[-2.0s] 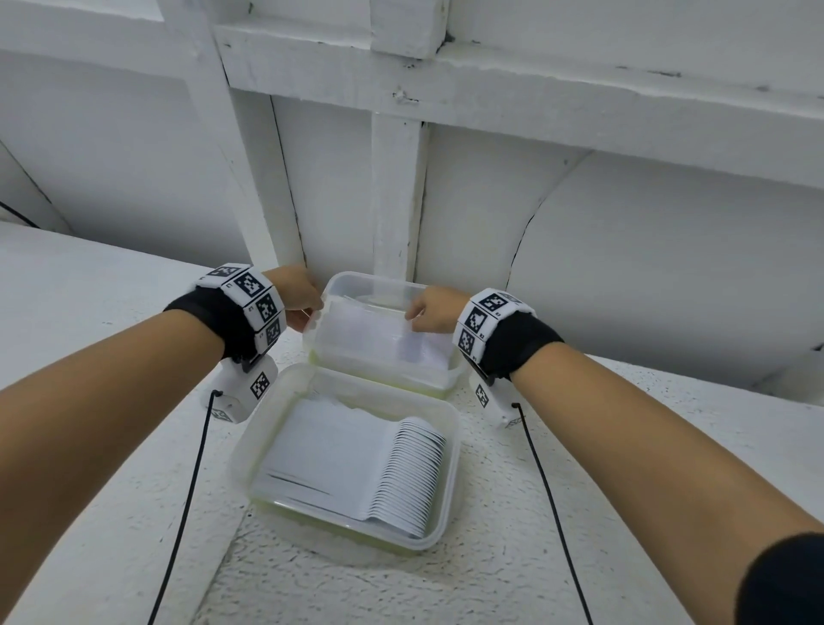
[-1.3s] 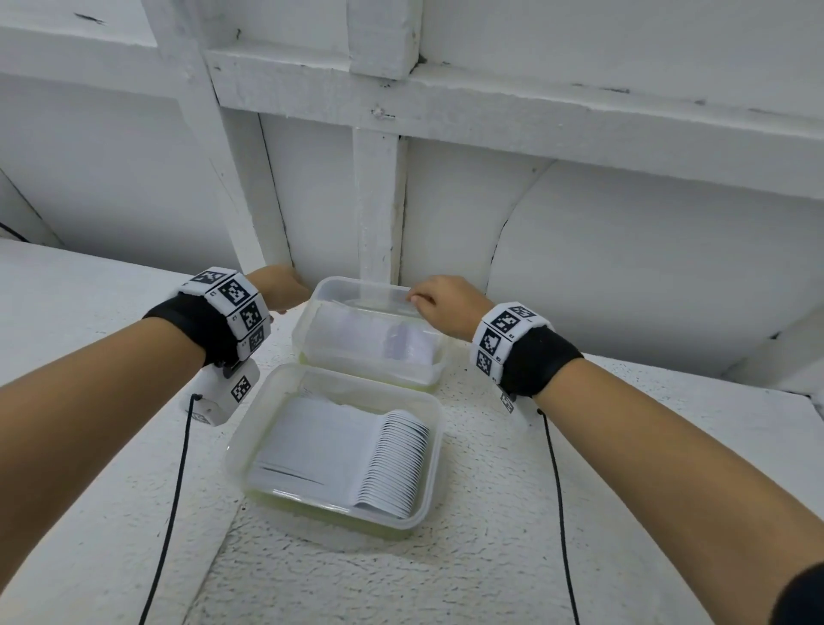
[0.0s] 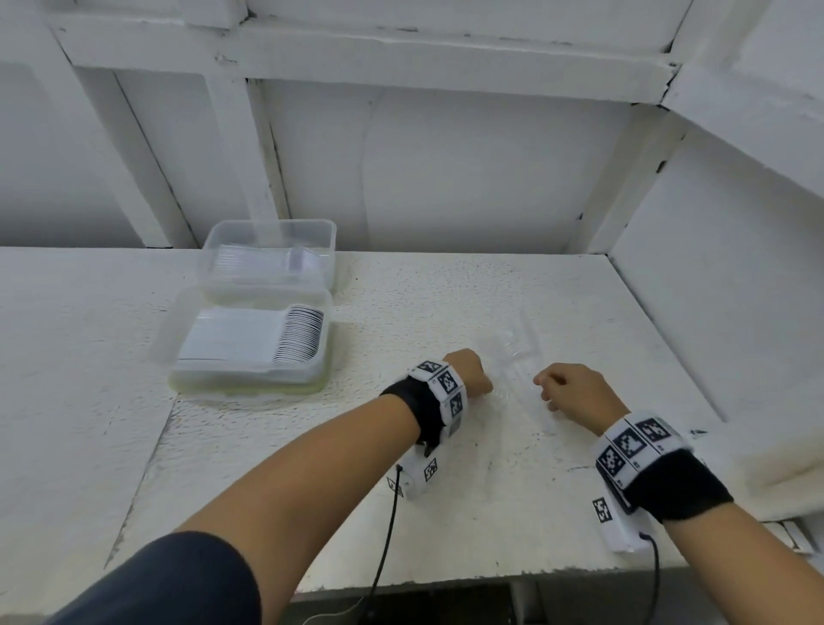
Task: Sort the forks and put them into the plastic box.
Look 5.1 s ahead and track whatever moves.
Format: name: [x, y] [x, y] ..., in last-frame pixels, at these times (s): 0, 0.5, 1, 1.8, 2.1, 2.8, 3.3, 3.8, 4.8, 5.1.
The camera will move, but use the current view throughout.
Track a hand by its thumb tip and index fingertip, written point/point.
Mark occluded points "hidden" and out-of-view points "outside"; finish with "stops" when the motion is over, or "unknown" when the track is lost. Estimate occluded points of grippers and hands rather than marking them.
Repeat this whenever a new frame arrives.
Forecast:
bunch of clear plastic forks: [519, 367] [509, 372] [515, 381] [544, 380] [519, 373] [501, 356] [510, 352] [412, 358] [406, 402] [383, 422]
left hand: [483, 387]/[475, 389] [414, 357]/[418, 369] [455, 391]/[454, 402] [488, 424]/[473, 425] [434, 403]/[440, 416] [448, 370]/[436, 388] [467, 369]/[454, 388] [399, 372]/[405, 387] [376, 382]/[394, 405] [376, 382]/[411, 414]
right hand: [544, 375]/[534, 384] [538, 361]/[544, 371] [533, 371]/[540, 375] [575, 296]/[578, 292] [579, 289]/[570, 283] [540, 343]/[536, 347] [545, 345]/[552, 345] [508, 353]/[513, 363] [418, 356]/[417, 373] [399, 355]/[399, 371]

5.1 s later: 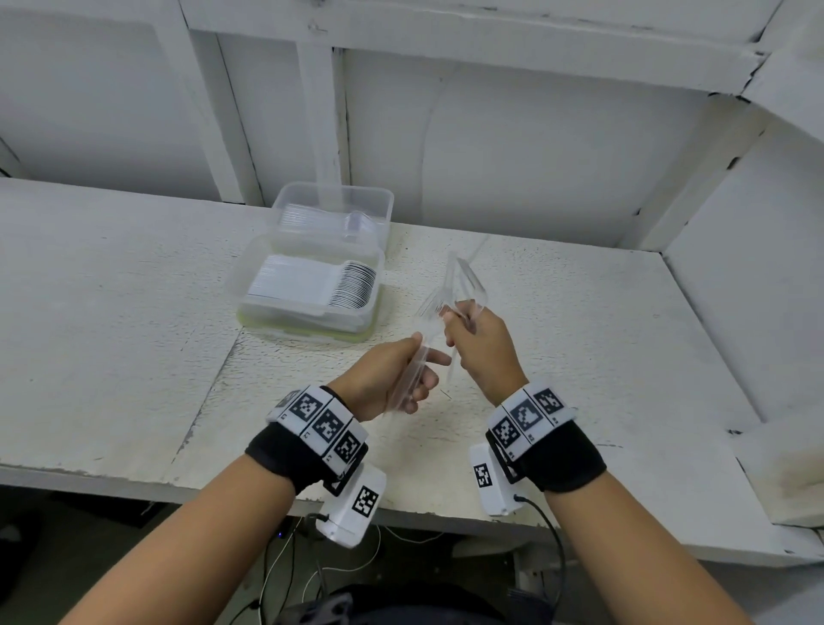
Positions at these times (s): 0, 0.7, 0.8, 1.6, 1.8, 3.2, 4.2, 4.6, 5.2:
bunch of clear plastic forks: [448, 309] [451, 305] [463, 302] [436, 307] [412, 312] [425, 352] [414, 341] [407, 332] [379, 218]
left hand: [421, 330]/[450, 363] [422, 336]/[439, 350] [417, 331]/[432, 343] [422, 325]/[436, 331] [422, 321]/[436, 327] [435, 343]/[454, 350] [424, 347]/[423, 370] [418, 339]/[415, 355] [369, 214]/[365, 227]
right hand: [446, 309]/[444, 323] [457, 311]/[467, 302] [455, 311]/[456, 304] [443, 315]/[439, 310] [457, 310]/[453, 313] [439, 310]/[465, 271] [439, 348]/[422, 308] [436, 325]/[420, 312] [412, 196]/[400, 193]

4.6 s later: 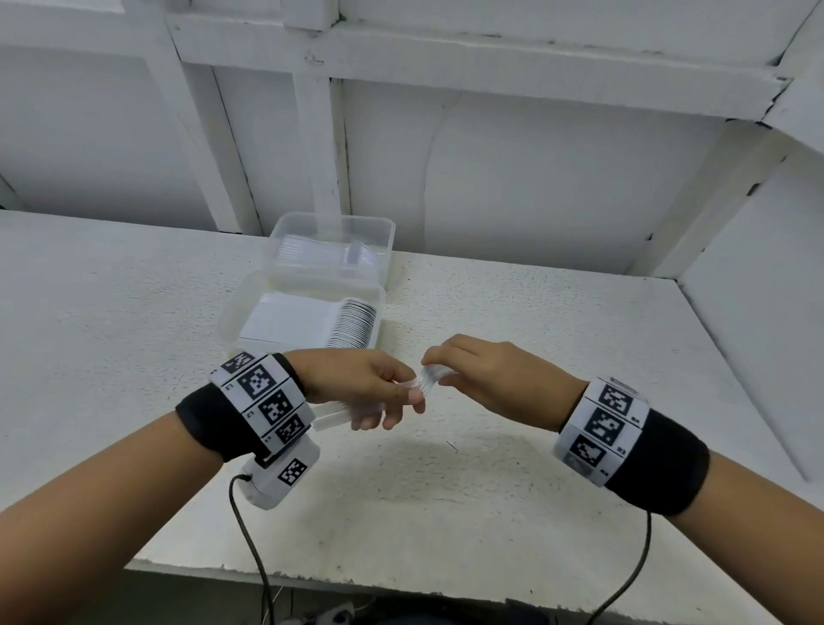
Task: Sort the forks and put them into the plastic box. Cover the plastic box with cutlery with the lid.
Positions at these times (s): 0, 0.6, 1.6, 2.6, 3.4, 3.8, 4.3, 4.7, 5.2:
bunch of clear plastic forks: [409, 387] [379, 258] [336, 229] [338, 242] [336, 240] hidden hidden hidden hidden
plastic box of white cutlery: [305, 320] [305, 320] [305, 320] [305, 320] [305, 320] [305, 320] [311, 326] [470, 352] [524, 406]
left hand: [422, 395]/[418, 412] [368, 255]/[364, 268] [315, 242]/[325, 242] [316, 243]/[323, 238] [306, 239]/[313, 233] [256, 261]/[265, 253] [242, 292]/[248, 299] [390, 325]/[391, 325] [430, 353]/[432, 354]
right hand: [441, 380]/[423, 363] [413, 235]/[401, 231] [362, 222]/[356, 223] [354, 235]/[358, 242] [360, 216]/[371, 230] [380, 245]/[376, 255] [387, 311]/[390, 308] [546, 334]/[538, 337] [612, 395]/[610, 382]

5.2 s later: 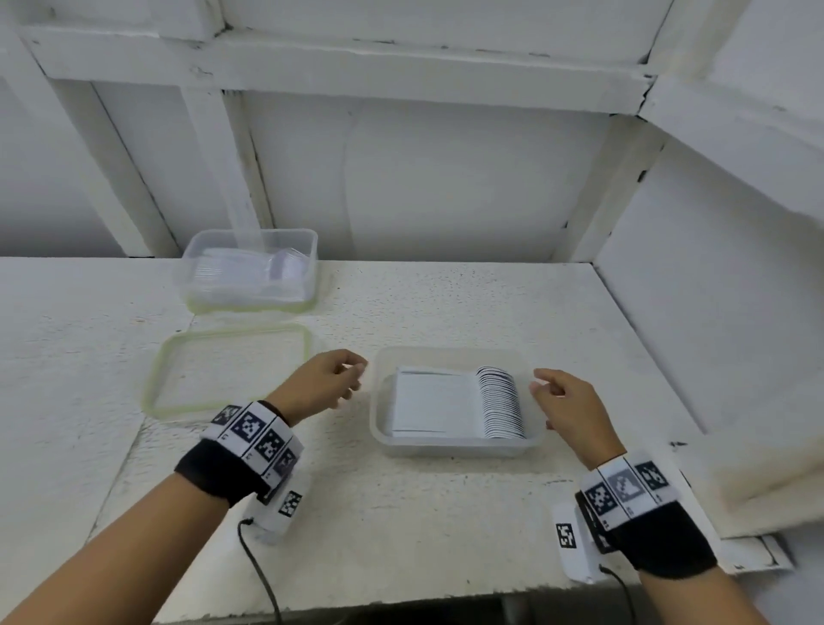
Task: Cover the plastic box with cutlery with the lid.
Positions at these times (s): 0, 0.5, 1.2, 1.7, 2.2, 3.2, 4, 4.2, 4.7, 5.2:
clear green-rimmed lid: [228, 370] [226, 367] [267, 362] [435, 378] [449, 387] [455, 393] stops
left hand: [356, 363]/[360, 364] [264, 395]/[277, 376] [241, 322]/[245, 285] [358, 343]/[352, 328] [379, 360]/[372, 350] [375, 357]/[382, 350] [380, 373]/[378, 385] [379, 372]/[374, 387] [382, 374]/[373, 363] [382, 371]/[378, 380]
right hand: [532, 381]/[532, 368] [421, 378]/[421, 347] [333, 347]/[337, 342] [516, 350]/[525, 338] [526, 359]/[531, 346] [528, 368]/[519, 353] [529, 363]/[532, 391] [533, 365]/[535, 393] [527, 365]/[529, 384] [528, 367]/[544, 394]

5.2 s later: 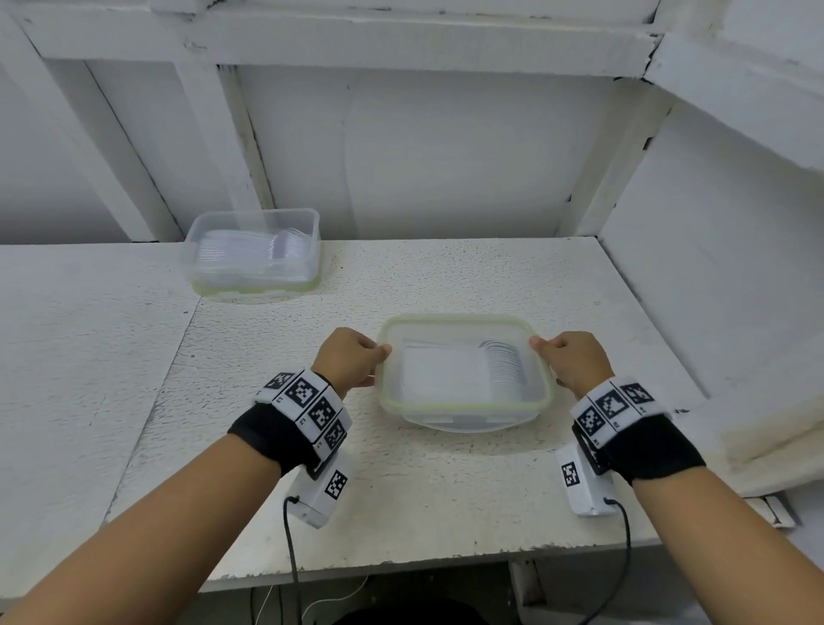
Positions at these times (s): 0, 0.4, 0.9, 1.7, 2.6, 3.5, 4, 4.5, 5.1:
plastic box of clear forks: [254, 251] [254, 251] [254, 251] [254, 251] [254, 251] [248, 244] [247, 336] [261, 365] [261, 365]
clear green-rimmed lid: [463, 366] [462, 365] [465, 367] [463, 365] [427, 365] stops
left hand: [387, 345]/[383, 354] [387, 342]/[374, 341] [448, 422]/[436, 340] [448, 415]/[437, 342] [223, 269]/[217, 268] [164, 263]/[161, 258] [150, 327]/[159, 331] [156, 345]/[163, 351] [168, 276]/[168, 267]
right hand: [532, 338]/[548, 363] [535, 338]/[548, 359] [469, 331]/[467, 310] [465, 328]/[468, 318] [375, 227]/[371, 233] [314, 244]/[310, 244] [322, 324]/[323, 320] [326, 322]/[337, 320] [316, 248]/[334, 248]

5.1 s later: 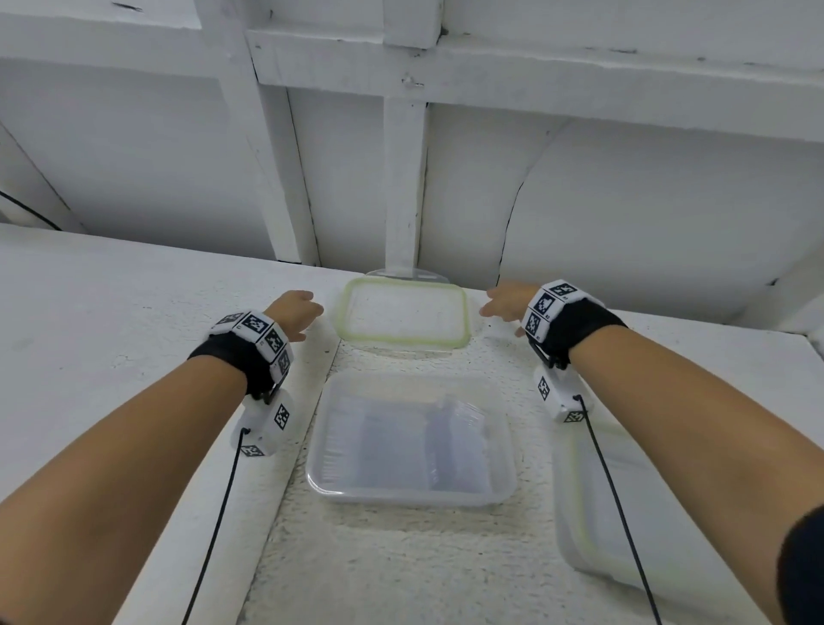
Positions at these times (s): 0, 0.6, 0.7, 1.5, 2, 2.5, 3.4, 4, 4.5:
clear green-rimmed lid: [403, 313] [402, 317] [403, 302] [415, 420] [409, 426] [409, 424] stops
left hand: [319, 312]/[317, 299] [321, 319]/[325, 313] [318, 313]/[320, 305] [300, 410]/[323, 411] [321, 408]/[327, 412] [324, 410]/[316, 398] [324, 402]/[330, 380] [324, 401]/[329, 381] [325, 399]/[320, 397]
right hand: [477, 307]/[489, 306] [489, 323]/[481, 313] [499, 315]/[489, 296] [514, 409]/[517, 381] [508, 430]/[503, 405] [502, 423]/[502, 404] [503, 418]/[502, 406] [496, 417]/[499, 398] [504, 413]/[510, 430]

